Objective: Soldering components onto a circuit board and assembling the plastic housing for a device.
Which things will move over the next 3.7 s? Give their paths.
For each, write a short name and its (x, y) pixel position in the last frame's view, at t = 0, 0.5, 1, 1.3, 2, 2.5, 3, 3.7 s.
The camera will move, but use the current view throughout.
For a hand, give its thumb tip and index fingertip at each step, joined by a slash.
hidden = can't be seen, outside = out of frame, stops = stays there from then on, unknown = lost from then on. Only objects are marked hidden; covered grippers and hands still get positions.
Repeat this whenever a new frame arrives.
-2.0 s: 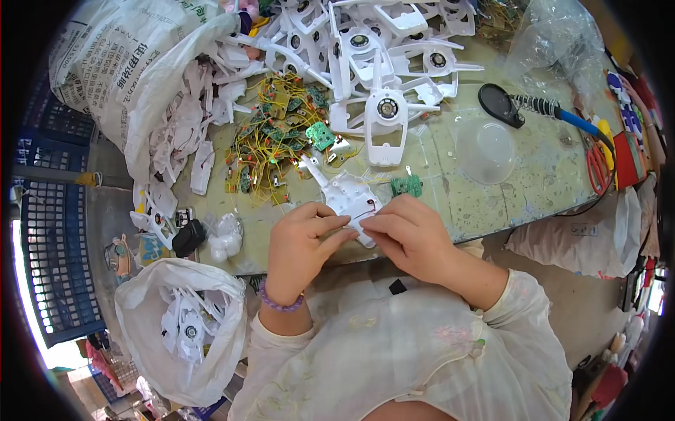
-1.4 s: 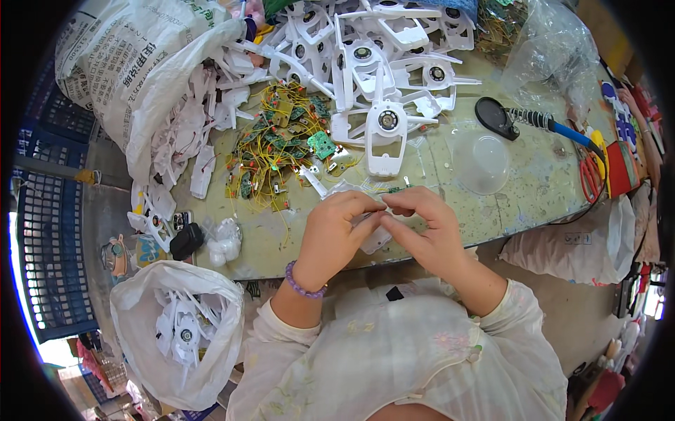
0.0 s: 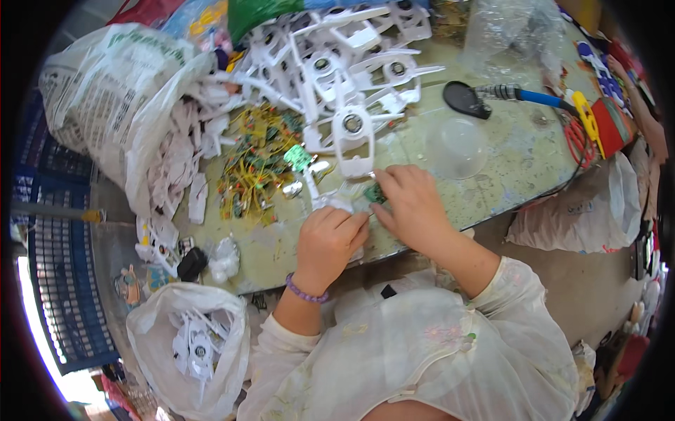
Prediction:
blue and black soldering iron: (517, 94) (527, 97) (503, 188) (456, 215) (446, 220) (444, 219) (442, 220) (452, 213)
right hand: (377, 206)/(379, 172) (528, 95)/(539, 90) (546, 189)/(535, 181) (494, 221)/(484, 213) (475, 229)/(467, 221) (473, 230)/(466, 220) (472, 229)/(465, 221) (483, 224)/(475, 214)

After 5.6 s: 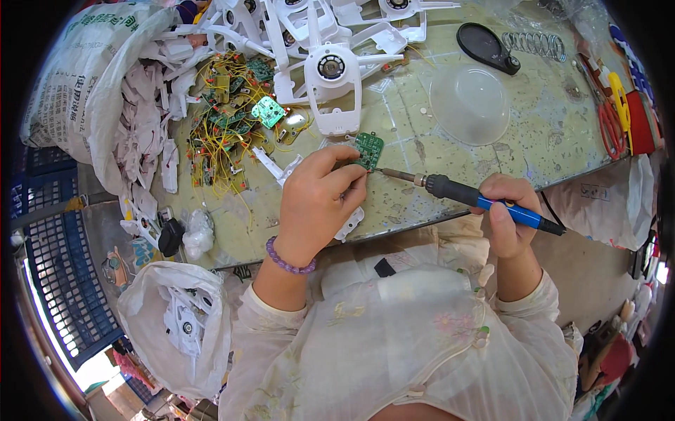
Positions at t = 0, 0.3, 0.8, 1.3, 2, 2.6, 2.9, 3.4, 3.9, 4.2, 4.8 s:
blue and black soldering iron: (456, 192) (454, 191) (452, 194) (453, 191) (615, 73) (555, 52) stops
green circuit board with yellow wires: (367, 149) (369, 150) (368, 150) (368, 149) (365, 151) (378, 149) (361, 154) (297, 182) (304, 192) (298, 192) hidden
white housing shell with round speaker: (332, 74) (332, 74) (332, 74) (332, 74) (332, 74) (332, 74) (332, 74) (351, 67) (376, 158) (377, 152) (377, 152)
left hand: (357, 179)/(358, 171) (357, 181)/(359, 172) (358, 180)/(359, 171) (359, 180)/(359, 171) (360, 178)/(358, 171) (376, 171)/(365, 137) (363, 176)/(349, 126) (319, 198)/(281, 169) (323, 211)/(285, 186) (319, 209)/(281, 189) (329, 202)/(325, 195)

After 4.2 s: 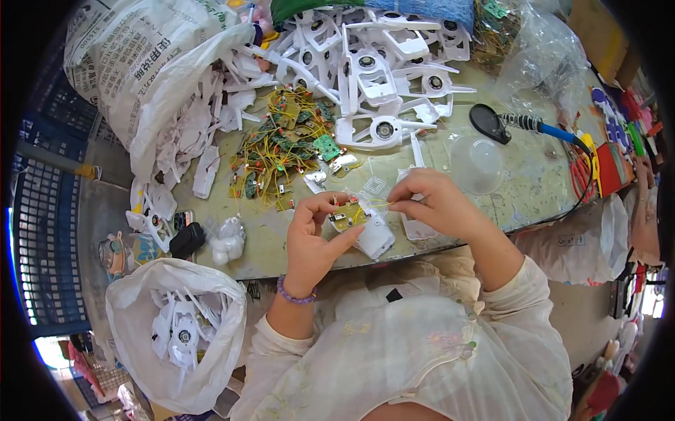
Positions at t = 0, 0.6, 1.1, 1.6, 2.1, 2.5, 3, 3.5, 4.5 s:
blue and black soldering iron: (536, 125) (536, 125) (536, 125) (536, 125) (536, 125) (536, 125) (563, 203) (485, 209) (479, 209)
green circuit board with yellow wires: (347, 215) hidden hidden (369, 230) hidden hidden hidden (397, 211) (397, 213)
left hand: (361, 232)/(334, 209) (374, 225)/(375, 217) (374, 221)/(374, 219) (381, 223)/(380, 219) (370, 233)/(369, 228) (398, 231)/(398, 226) (409, 205)/(404, 199) stops
right hand: (397, 210)/(391, 201) (390, 224)/(390, 216) (404, 242)/(410, 197) (393, 238)/(406, 188) (423, 236)/(414, 193) (540, 136)/(560, 134) (591, 213)/(588, 211) (518, 231)/(513, 218) (515, 235)/(507, 221)

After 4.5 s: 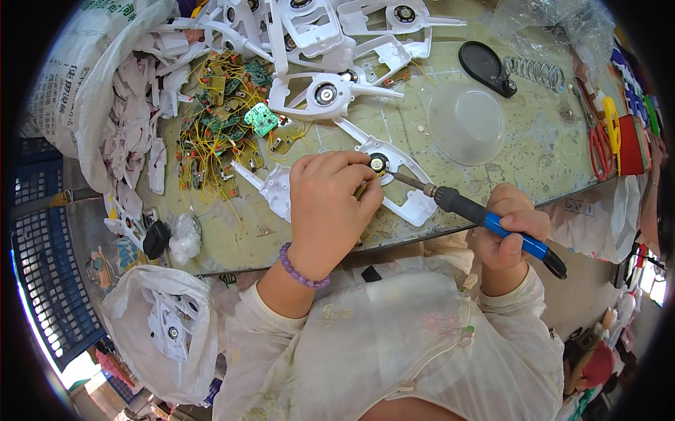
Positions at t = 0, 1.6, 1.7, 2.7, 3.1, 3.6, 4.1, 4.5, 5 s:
blue and black soldering iron: (463, 206) (488, 201) (489, 202) (484, 207) (478, 206) (478, 206) (474, 209) (500, 201) (627, 168)
right hand: (512, 243)/(506, 216) (526, 241)/(523, 212) (526, 242)/(522, 213) (511, 240)/(507, 217) (503, 241)/(502, 218) (500, 235)/(501, 218) (492, 238)/(496, 218) (536, 246)/(534, 215) (642, 195)/(636, 190)

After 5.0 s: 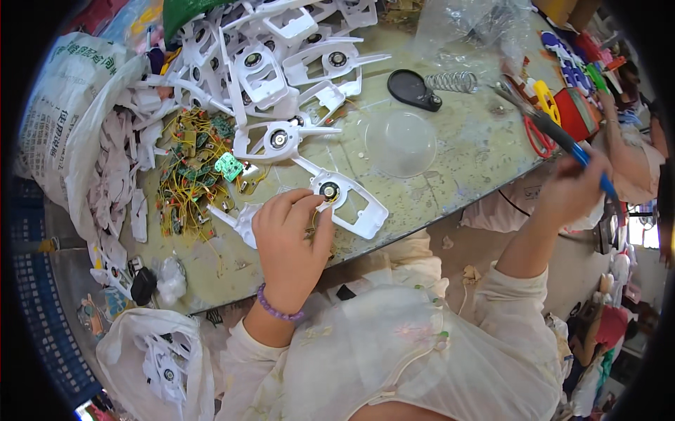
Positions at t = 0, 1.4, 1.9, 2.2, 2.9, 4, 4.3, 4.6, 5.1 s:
blue and black soldering iron: (551, 129) (462, 84) stops
green circuit board with yellow wires: (312, 227) (282, 199) (279, 190) (277, 184) (292, 195) (139, 349) stops
white housing base with red and black wires: (253, 225) (253, 225) (253, 225) (253, 225) (284, 218) (155, 372) stops
white housing shell with round speaker: (335, 195) (293, 188) (266, 190) (278, 182) (286, 186) (170, 369) stops
white housing base with red and black wires: (139, 215) (139, 215) (139, 215) (139, 215) (139, 215) (139, 215) (143, 216) (147, 219) (160, 225)
left hand: (326, 214)/(320, 203) (245, 218)/(243, 215) (244, 202)/(237, 199) (234, 210)/(227, 206) (252, 211)/(247, 205) (250, 405)/(251, 395) (133, 202)/(130, 193) (141, 202)/(144, 204) (163, 241)/(158, 233)
right hand: (582, 148)/(574, 147) (328, 232)/(315, 210) (288, 241)/(268, 227) (293, 231)/(275, 214) (301, 235)/(282, 218) (179, 335)/(171, 320) (279, 212)/(272, 208) (352, 217)/(341, 214) (308, 235)/(291, 202)

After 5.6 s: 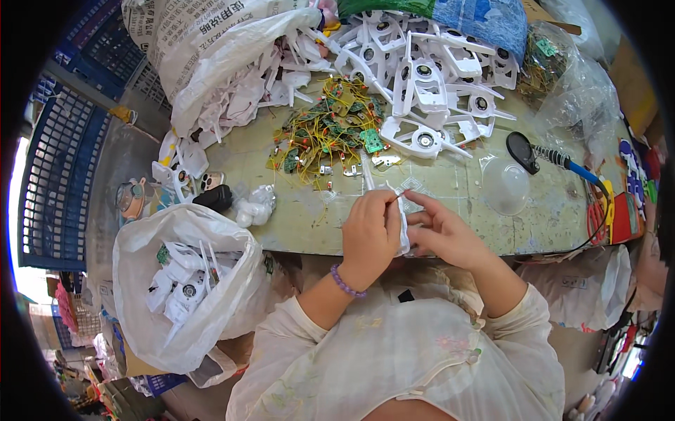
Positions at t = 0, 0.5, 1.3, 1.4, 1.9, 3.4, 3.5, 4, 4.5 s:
green circuit board with yellow wires: hidden hidden (416, 149) (423, 159) (468, 163) (424, 201) (427, 199) (433, 201) (433, 201)
left hand: (395, 205)/(392, 199) (395, 215)/(391, 209) (412, 188)/(393, 163) (430, 188)/(411, 154) (386, 188)/(373, 180) (406, 217)/(408, 211) (407, 219)/(408, 213) (408, 231)/(411, 223) (406, 226)/(409, 216)
right hand: (409, 230)/(404, 196) (415, 216)/(412, 204) (426, 139)/(419, 143) (435, 150)/(428, 148) (474, 171)/(478, 144) (428, 214)/(428, 197) (428, 215)/(428, 200) (422, 212)/(423, 205) (426, 226)/(428, 220)

